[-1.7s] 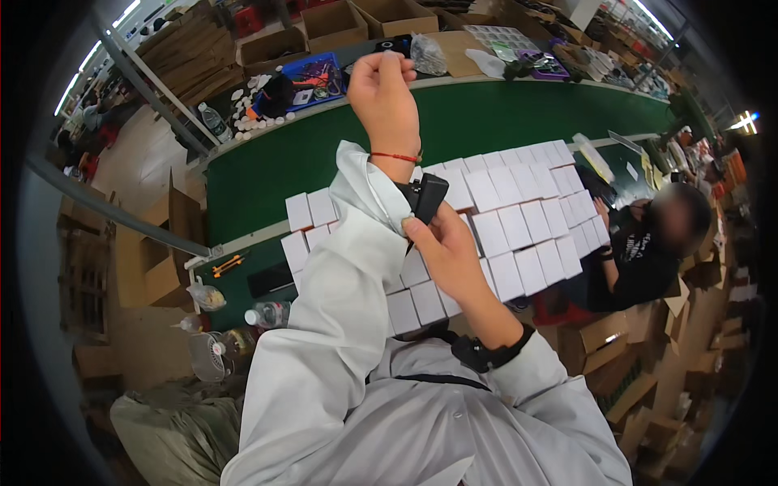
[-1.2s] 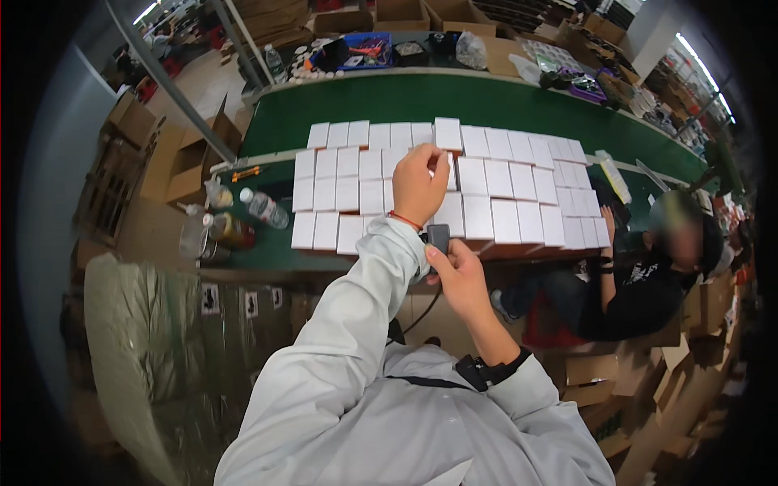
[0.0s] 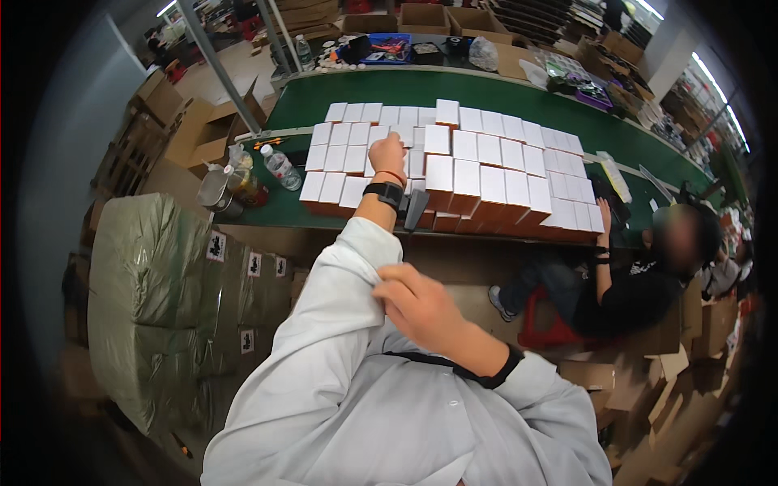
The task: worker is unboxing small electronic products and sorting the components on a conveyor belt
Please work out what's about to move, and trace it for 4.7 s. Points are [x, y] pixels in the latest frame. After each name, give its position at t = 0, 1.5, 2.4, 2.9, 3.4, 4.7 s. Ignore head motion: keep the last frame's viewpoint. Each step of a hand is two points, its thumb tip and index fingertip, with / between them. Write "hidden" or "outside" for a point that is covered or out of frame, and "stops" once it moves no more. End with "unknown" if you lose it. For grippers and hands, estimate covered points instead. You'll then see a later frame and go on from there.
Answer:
left hand: [397, 136]/[401, 138] [407, 118]/[403, 127] [518, 234]/[508, 186] [538, 222]/[525, 213] [531, 263]/[520, 235] [554, 283]/[545, 262]
right hand: [383, 306]/[373, 297] [363, 275]/[384, 263] [523, 91]/[519, 92] [455, 145]/[459, 143] [556, 89]/[555, 90] [531, 102]/[528, 102]

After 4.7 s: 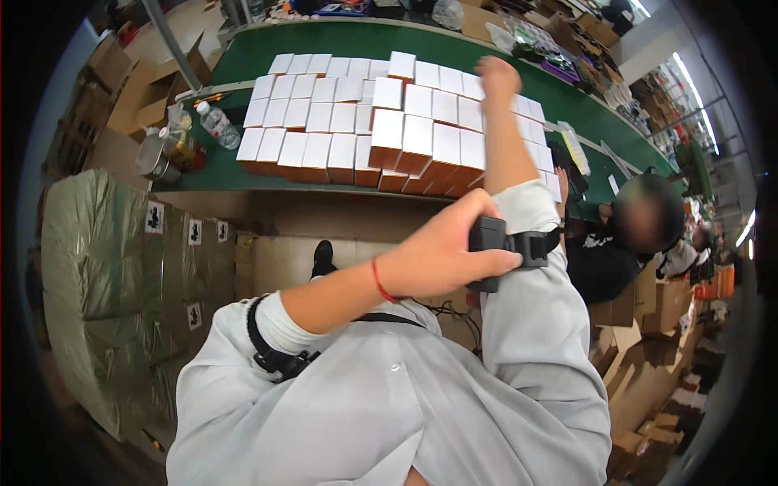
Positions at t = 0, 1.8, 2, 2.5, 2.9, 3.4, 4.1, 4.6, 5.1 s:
white and orange product box: [401, 66] [364, 55] [389, 44] [384, 60] [379, 42] [367, 30] [401, 25] [388, 47] [384, 26]
white protective bag: hidden hidden hidden hidden hidden hidden [414, 31] [420, 61] [415, 19]
left hand: [510, 261]/[500, 235] [376, 78]/[361, 59] [391, 62]/[381, 33] [400, 83]/[370, 57] [388, 68]/[380, 31] [363, 63]/[361, 25] [393, 45]/[395, 19] [382, 71]/[381, 46] [375, 54]/[377, 22]
right hand: [488, 59]/[484, 57] [365, 71]/[373, 63] [394, 47]/[396, 40] [378, 64]/[386, 49] [387, 50]/[392, 42] [413, 44]/[410, 20] [407, 36]/[401, 43] [431, 66]/[434, 64] [390, 39]/[399, 36]

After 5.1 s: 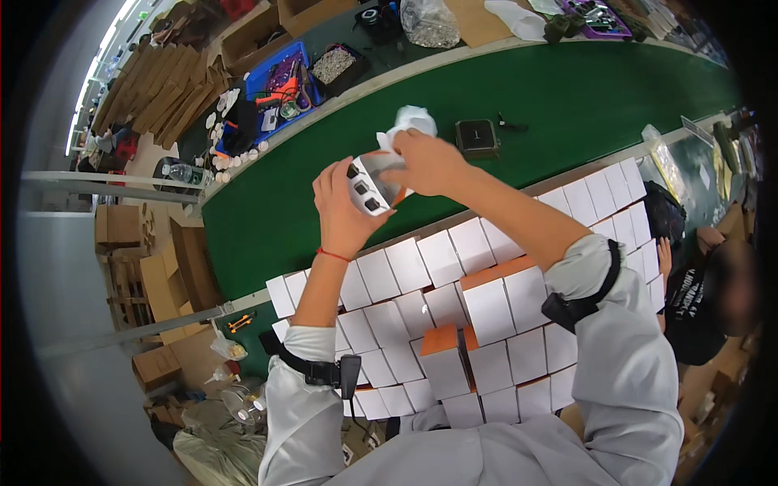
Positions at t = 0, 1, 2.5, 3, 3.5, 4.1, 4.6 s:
white and orange product box: [371, 183] [556, 120] stops
white and orange product box: [489, 306] [454, 281] [387, 216] [413, 203] [346, 207] [358, 160] [358, 160]
white and orange product box: hidden hidden hidden [511, 293] [511, 293] [511, 293] [450, 339]
white protective bag: [411, 125] [590, 89] stops
white protective bag: hidden hidden hidden [444, 182] [408, 173] [508, 123] [508, 123]
left hand: [384, 212]/[352, 160] [439, 301]/[423, 248] [399, 244]/[368, 183] [417, 226]/[400, 179] [349, 227]/[345, 182] [374, 218]/[350, 172] [432, 332]/[452, 253]
right hand: [390, 172]/[399, 150] [453, 294]/[448, 221] [398, 205]/[399, 193] [479, 170]/[480, 162] [420, 175]/[420, 168] [449, 209]/[453, 149] [459, 346]/[420, 338]

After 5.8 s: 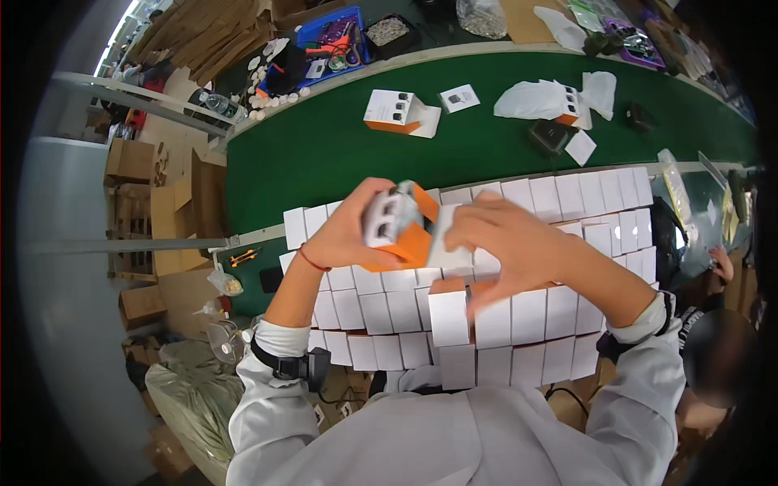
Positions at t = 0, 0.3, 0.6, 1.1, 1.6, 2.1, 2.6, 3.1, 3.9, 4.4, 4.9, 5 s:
white and orange product box: [399, 226] [420, 132] [441, 136] [436, 131] [403, 145] [382, 116] [397, 81] stops
white and orange product box: [549, 218] [549, 218] [549, 218] [549, 218] [549, 218] [549, 218] [548, 228] [427, 260] [425, 146] [428, 141] [391, 150] [401, 142]
white protective bag: hidden hidden [467, 125] [535, 115] [515, 111] [476, 108] [581, 99] stops
white protective bag: hidden hidden hidden hidden hidden hidden hidden hidden hidden [483, 119] [463, 93] [452, 83]
left hand: [389, 251]/[405, 186] [428, 163]/[400, 109] [445, 161]/[423, 116] [429, 169]/[416, 119] [419, 181]/[397, 130] [401, 150]/[367, 100] [473, 250]/[486, 195] [428, 280]/[461, 192] [438, 181]/[422, 119] [436, 166]/[418, 120] [405, 170]/[383, 125] [411, 168]/[389, 120]
right hand: [469, 287]/[458, 253] [417, 130]/[418, 134] [471, 132]/[472, 131] [488, 125]/[489, 114] [504, 131]/[507, 130] [486, 109]/[502, 91] [534, 257]/[543, 203] [478, 256]/[450, 216] [429, 143]/[435, 155] [494, 115]/[513, 110] [478, 109]/[481, 105] [464, 105]/[472, 98]

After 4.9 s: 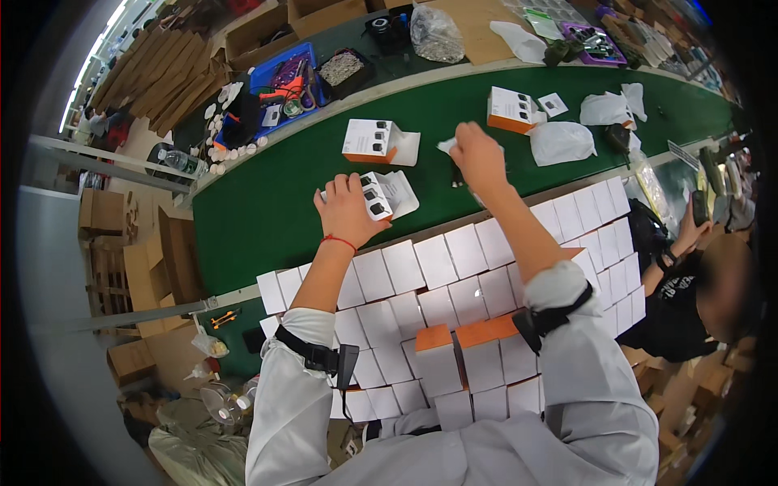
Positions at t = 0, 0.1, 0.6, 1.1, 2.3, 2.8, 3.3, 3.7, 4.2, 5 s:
white and orange product box: [373, 198] [383, 189] [316, 198] [364, 173] stops
white and orange product box: [581, 265] [581, 265] [581, 265] [496, 261] [415, 209] [441, 188] [427, 185] [415, 187] [394, 191] [411, 212]
white protective bag: [450, 146] [437, 137] [636, 120] stops
white protective bag: hidden hidden hidden hidden hidden [462, 176] [499, 164] [440, 166] [470, 128] [522, 122]
left hand: [390, 221]/[363, 174] [396, 218]/[369, 170] [395, 236]/[377, 183] [489, 303]/[481, 211] [433, 244]/[402, 178] [450, 209]/[422, 170] [427, 214]/[408, 162] [419, 214]/[400, 164] [398, 220]/[377, 172] [426, 366]/[433, 330]
right hand: [461, 148]/[465, 143] [447, 146]/[455, 138] [529, 200]/[555, 154] [492, 284]/[517, 206] [427, 218]/[434, 215] [468, 186]/[467, 184] [471, 175]/[473, 164] [433, 175]/[449, 158] [441, 176]/[444, 135] [577, 377]/[585, 302]

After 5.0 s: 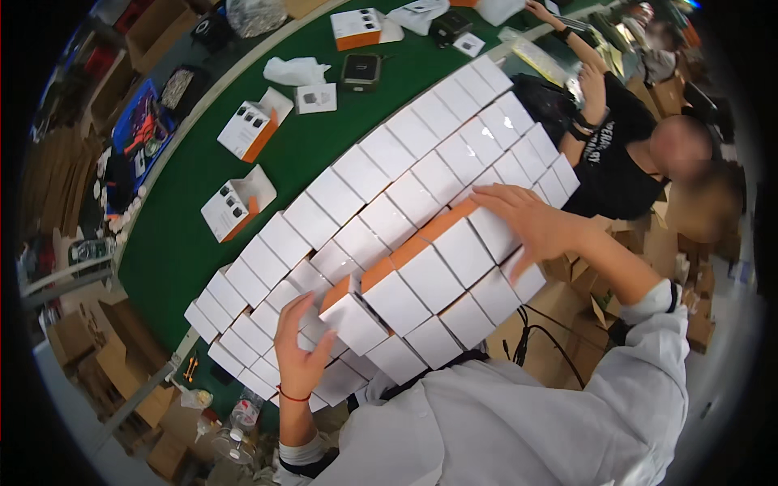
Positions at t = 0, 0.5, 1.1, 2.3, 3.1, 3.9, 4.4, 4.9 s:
white and orange product box: [498, 226] [402, 262] [279, 254] [311, 150] [285, 162] [258, 177] [277, 174] [217, 199]
white protective bag: hidden hidden hidden hidden hidden [328, 106] [293, 113] [220, 125]
left hand: [339, 335]/[323, 299] [366, 310]/[347, 203] [290, 296]/[280, 199] [310, 161]/[329, 130] [302, 185]/[263, 148] [273, 205]/[241, 163] [289, 201]/[254, 162] [233, 219]/[192, 183]
right hand: [507, 277]/[473, 198] [461, 246]/[383, 237] [310, 231]/[269, 232] [388, 124]/[381, 99] [286, 151]/[298, 159] [323, 118]/[321, 113] [294, 113]/[299, 113] [238, 137]/[226, 105]

